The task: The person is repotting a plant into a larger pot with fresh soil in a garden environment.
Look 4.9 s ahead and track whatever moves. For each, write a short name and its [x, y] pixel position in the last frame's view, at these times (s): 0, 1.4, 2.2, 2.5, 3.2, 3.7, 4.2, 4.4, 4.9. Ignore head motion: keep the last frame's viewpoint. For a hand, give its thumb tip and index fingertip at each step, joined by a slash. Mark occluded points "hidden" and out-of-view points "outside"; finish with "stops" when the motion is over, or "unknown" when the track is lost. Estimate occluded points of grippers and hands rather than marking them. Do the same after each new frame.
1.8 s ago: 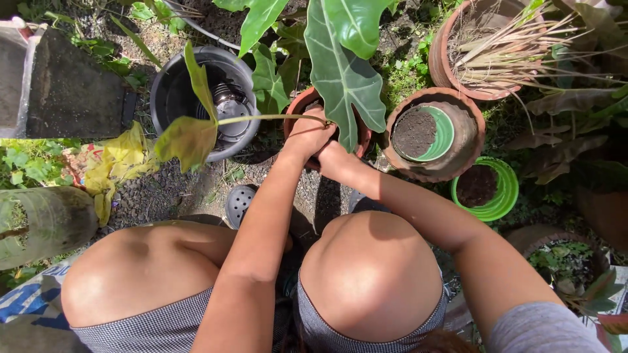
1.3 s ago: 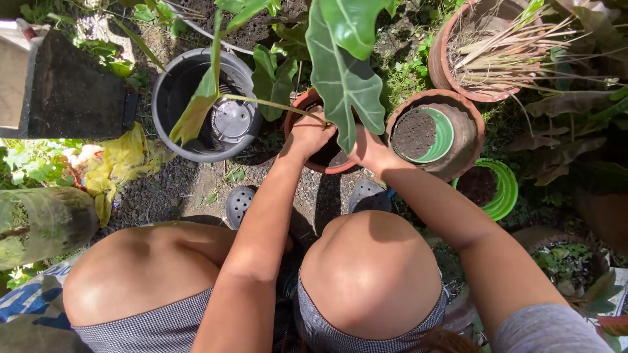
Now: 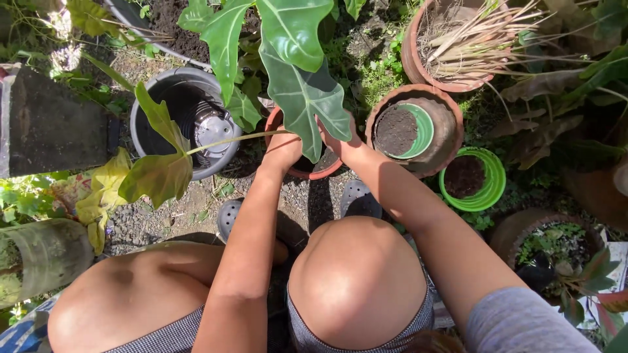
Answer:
small green plastic pot: [403, 130] [412, 137] [407, 125] [398, 124] [365, 103] [366, 121] [376, 124] [403, 117] [407, 139]
large-leaved alocasia plant: [299, 93] [330, 84] [319, 80] [315, 85] [309, 83] [312, 82] [314, 82] [318, 81] [305, 83]
left hand: [309, 126]/[308, 123] [330, 133]/[330, 126] [321, 131]/[322, 124] [319, 131]/[319, 123] [312, 135]/[312, 132] [318, 132]/[314, 127] [322, 132]/[320, 126] [322, 132]/[319, 126] [326, 134]/[322, 127]
right hand: [329, 107]/[322, 103] [427, 149]/[430, 140] [413, 141]/[412, 120] [406, 134]/[430, 116] [341, 134]/[380, 85] [340, 151]/[382, 103] [359, 142]/[404, 106] [413, 134]/[427, 116] [358, 150]/[386, 118]

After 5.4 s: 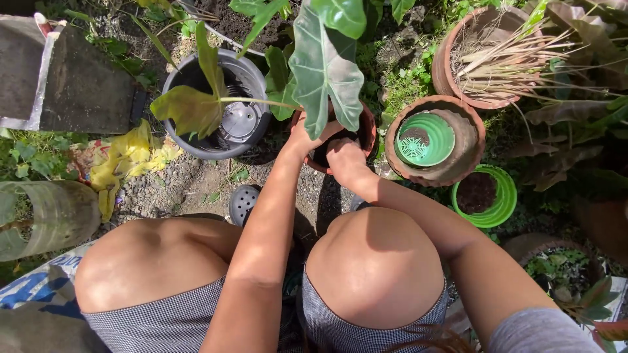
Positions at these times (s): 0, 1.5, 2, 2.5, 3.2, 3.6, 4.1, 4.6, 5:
large-leaved alocasia plant: [322, 73] [326, 73] [313, 72] [309, 67] [316, 80] [305, 77] [299, 72] [327, 89] [339, 89]
left hand: [343, 124]/[341, 111] [334, 131]/[337, 111] [320, 131]/[325, 108] [313, 134]/[315, 120] [325, 141]/[328, 125] [321, 127]/[318, 117] [316, 137]/[316, 138] [330, 123]/[331, 118] [326, 140]/[326, 135]
right hand: [341, 162]/[339, 155] [348, 149]/[356, 146] [323, 156]/[314, 148] [352, 115]/[349, 107] [357, 146]/[350, 138] [338, 151]/[330, 147] [348, 139]/[352, 125] [348, 125]/[345, 113] [344, 139]/[343, 128]

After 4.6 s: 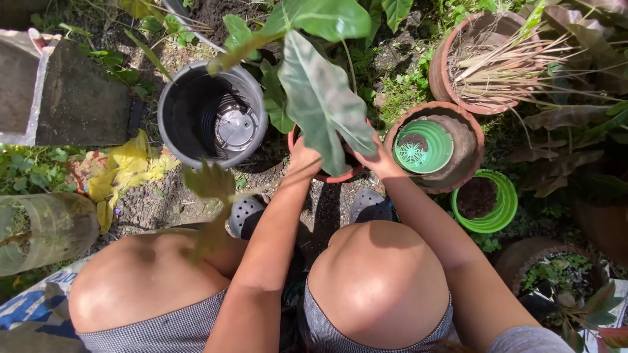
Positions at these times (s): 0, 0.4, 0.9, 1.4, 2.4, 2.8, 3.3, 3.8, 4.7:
large-leaved alocasia plant: [320, 96] [332, 95] [285, 140] [316, 116] [326, 123] [328, 90] [326, 86] [316, 94] [311, 108]
left hand: [324, 130]/[324, 125] [321, 147]/[320, 142] [326, 152]/[326, 144] [330, 152]/[326, 140] [331, 152]/[327, 138] [317, 129]/[323, 122] [310, 136]/[310, 133] [320, 141]/[318, 123] [324, 144]/[323, 133]
right hand: [343, 131]/[338, 119] [339, 145]/[338, 134] [333, 149]/[335, 155] [340, 153]/[338, 151] [331, 166]/[325, 154] [346, 161]/[345, 158] [338, 167]/[329, 159] [341, 132]/[332, 122] [324, 181]/[322, 144]

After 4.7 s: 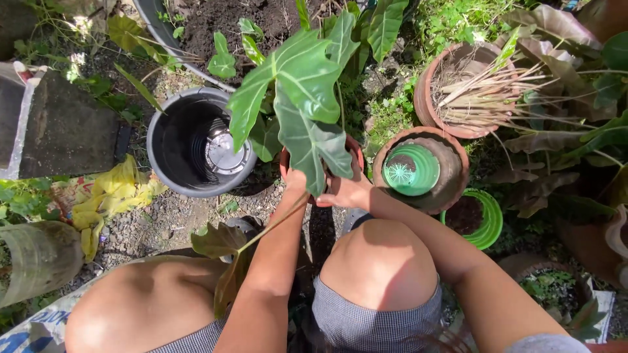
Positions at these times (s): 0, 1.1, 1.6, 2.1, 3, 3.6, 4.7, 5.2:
left hand: [318, 162]/[316, 152] [313, 161]/[313, 155] [281, 164]/[284, 154] [310, 172]/[308, 155] [308, 198]/[310, 172] [272, 173]/[271, 158] [305, 168]/[303, 155] [322, 203]/[321, 196]
right hand: [319, 200]/[317, 165] [329, 212]/[332, 180] [293, 202]/[293, 177] [332, 168]/[315, 155] [338, 200]/[334, 195] [304, 201]/[293, 180] [334, 171]/[317, 158] [342, 207]/[337, 204]

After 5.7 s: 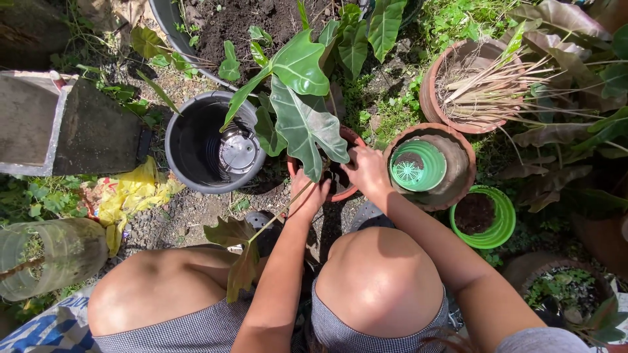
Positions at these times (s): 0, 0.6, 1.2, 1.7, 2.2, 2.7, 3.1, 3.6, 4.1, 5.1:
large-leaved alocasia plant: [305, 120] [315, 121] [311, 121] [313, 120] [324, 115] [332, 118] [314, 115] [309, 102] [306, 105] [304, 113]
left hand: [327, 179]/[322, 171] [315, 170]/[321, 161] [310, 168]/[317, 148] [320, 173]/[314, 152] [325, 175]/[321, 154] [330, 167]/[322, 157] [339, 160]/[328, 149] [339, 148]/[335, 137] [341, 150]/[338, 135] [342, 189]/[333, 183]
right hand: [346, 164]/[349, 158] [351, 143]/[347, 133] [346, 158]/[340, 139] [349, 164]/[344, 138] [339, 161]/[329, 150] [347, 165]/[343, 145] [347, 155]/[340, 142] [304, 186]/[306, 183] [353, 181]/[345, 177] [433, 167]/[444, 157]

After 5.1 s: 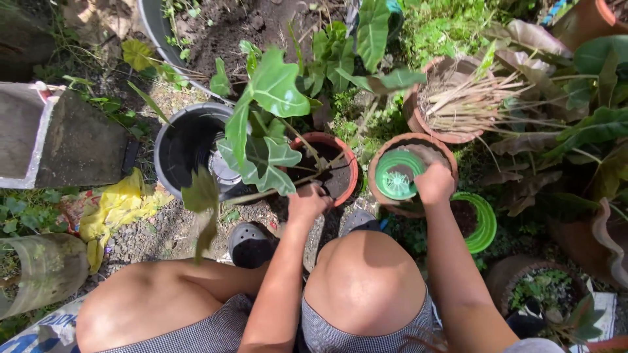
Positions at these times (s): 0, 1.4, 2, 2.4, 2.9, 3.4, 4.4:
small green plastic pot: [399, 175] outside outside [242, 38] [251, 4] [302, 14] [380, 175]
left hand: [333, 199]/[324, 193] [217, 42]/[203, 32] [237, 79]/[226, 67] [240, 63]/[234, 59] outside [225, 10]/outside [339, 181]/[338, 175]
right hand: [421, 175]/[431, 165] [259, 12]/outside [270, 47]/outside [253, 67]/[265, 25] [276, 13]/[272, 17] [338, 25]/[321, 26] [404, 186]/[388, 169]

